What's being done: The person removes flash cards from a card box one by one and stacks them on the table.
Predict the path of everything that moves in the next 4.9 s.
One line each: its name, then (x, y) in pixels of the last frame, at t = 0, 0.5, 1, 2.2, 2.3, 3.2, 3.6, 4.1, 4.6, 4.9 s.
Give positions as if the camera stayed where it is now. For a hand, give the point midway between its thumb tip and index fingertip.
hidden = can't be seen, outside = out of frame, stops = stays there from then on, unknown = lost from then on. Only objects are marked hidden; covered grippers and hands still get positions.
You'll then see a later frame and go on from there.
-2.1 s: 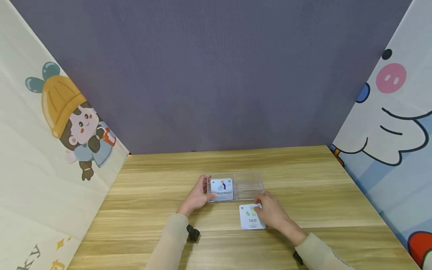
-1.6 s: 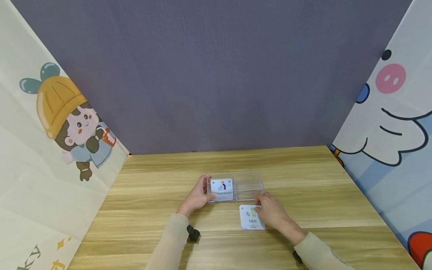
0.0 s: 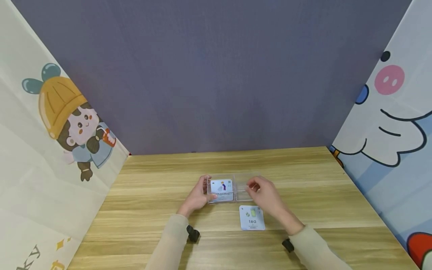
right hand: (249, 189) (244, 184) (240, 182) (234, 180) (233, 180) (230, 182) stops

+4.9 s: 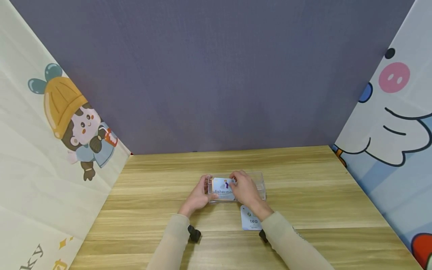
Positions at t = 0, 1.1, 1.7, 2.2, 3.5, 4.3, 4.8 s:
light blue "fisherman" flash card: (223, 188) (225, 182) (226, 180) (234, 171) (239, 173) (245, 175) (248, 177)
left hand: (216, 187) (216, 186) (216, 186) (221, 177) stops
right hand: (231, 182) (232, 177) (233, 173) (240, 163) (247, 164) (253, 165) (256, 167)

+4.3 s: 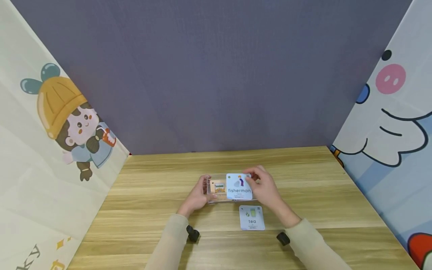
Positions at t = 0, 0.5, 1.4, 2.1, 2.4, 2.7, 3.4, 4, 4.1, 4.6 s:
light blue "fisherman" flash card: (239, 187) (242, 189) (247, 196) (249, 201) (250, 204) (250, 206) (251, 211) (251, 214) stops
right hand: (247, 177) (251, 179) (256, 187) (257, 191) (257, 194) (258, 196) (258, 202) (257, 206) stops

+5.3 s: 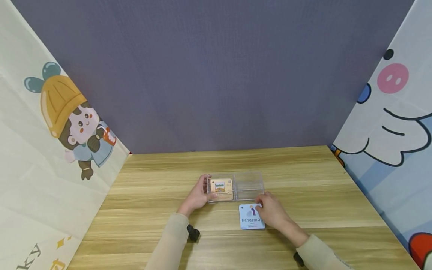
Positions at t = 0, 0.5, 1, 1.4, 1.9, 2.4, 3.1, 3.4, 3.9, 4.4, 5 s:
right hand: (259, 208) (259, 209) (260, 208) (261, 203) (258, 197) (253, 193) (248, 188) (246, 187) (241, 183) (239, 181) (237, 180)

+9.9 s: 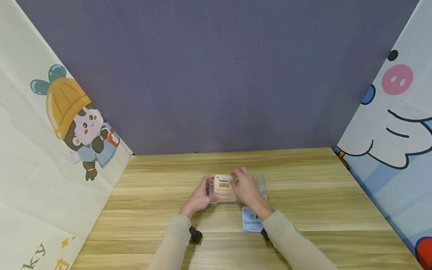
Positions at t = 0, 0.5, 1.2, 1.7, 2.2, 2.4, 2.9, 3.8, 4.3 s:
orange flash card with a landscape picture: (225, 185) (226, 184) (227, 182) (229, 183) (232, 184) (233, 184) (235, 184) (239, 186) (243, 187)
right hand: (232, 179) (232, 178) (234, 176) (235, 176) (239, 175) (240, 175) (242, 175) (247, 178) (251, 180)

